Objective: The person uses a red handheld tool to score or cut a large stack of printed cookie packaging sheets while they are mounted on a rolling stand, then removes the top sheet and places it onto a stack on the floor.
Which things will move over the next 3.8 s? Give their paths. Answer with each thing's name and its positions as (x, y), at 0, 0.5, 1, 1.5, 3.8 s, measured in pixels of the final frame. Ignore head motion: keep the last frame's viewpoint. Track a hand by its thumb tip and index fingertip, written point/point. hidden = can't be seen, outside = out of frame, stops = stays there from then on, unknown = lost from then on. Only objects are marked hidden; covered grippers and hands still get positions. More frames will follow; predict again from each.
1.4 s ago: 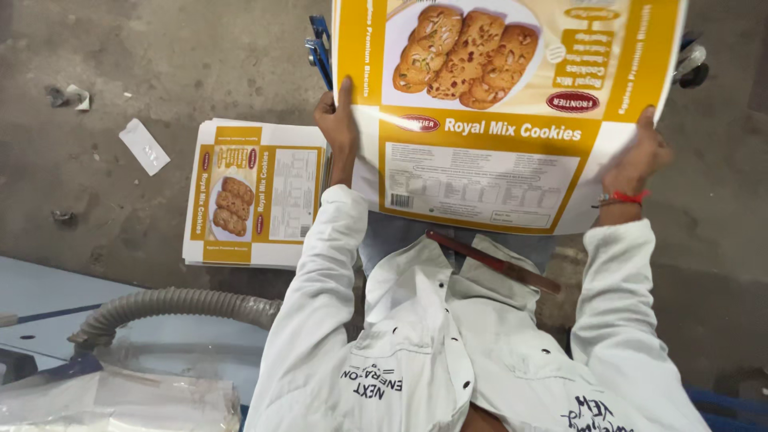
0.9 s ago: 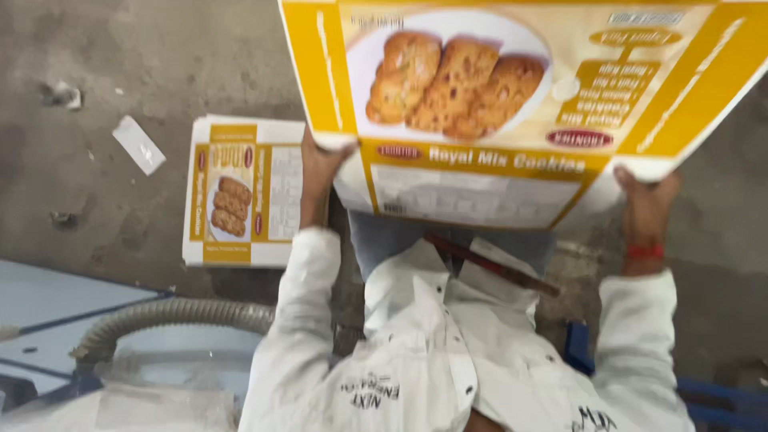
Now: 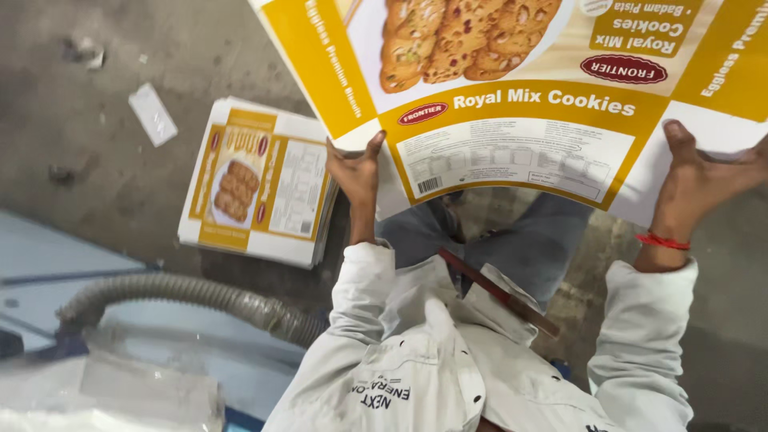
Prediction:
printed cookie packaging sheet: (522, 72) (230, 149) (268, 203) (259, 199) (298, 147)
long red cutting tool: (498, 293) (498, 293) (498, 293) (473, 295) (598, 194)
roll of printed packaging sheets: hidden (357, 73) (357, 73) (357, 73) (522, 75)
left hand: (380, 134)/(349, 122) (248, 211)/(239, 219) (244, 242)/(237, 245) (243, 236)/(230, 265) (481, 60)/(474, 48)
right hand: (670, 125)/(742, 107) (254, 104)/(248, 65) (208, 135)/(202, 114) (352, 233)/(360, 231) (602, 182)/(589, 186)

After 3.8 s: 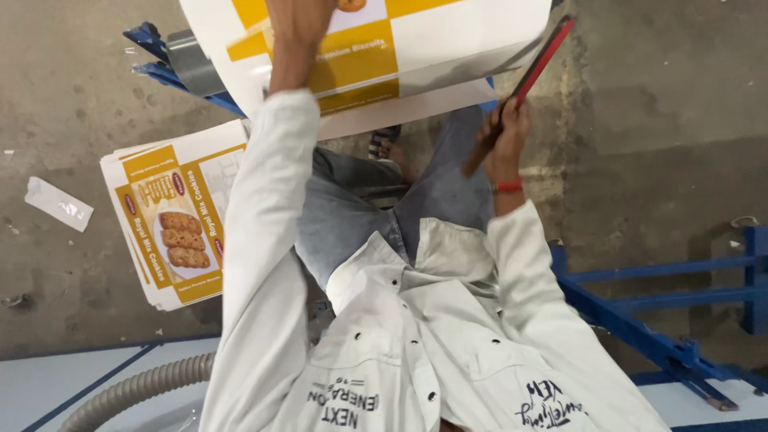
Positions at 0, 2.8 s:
long red cutting tool: (520, 94) (527, 64)
roll of printed packaging sheets: (378, 42) (371, 27)
left hand: (338, 13)/(323, 1) (332, 11)/outside
right hand: (511, 102)/(501, 109) (524, 55)/(509, 69)

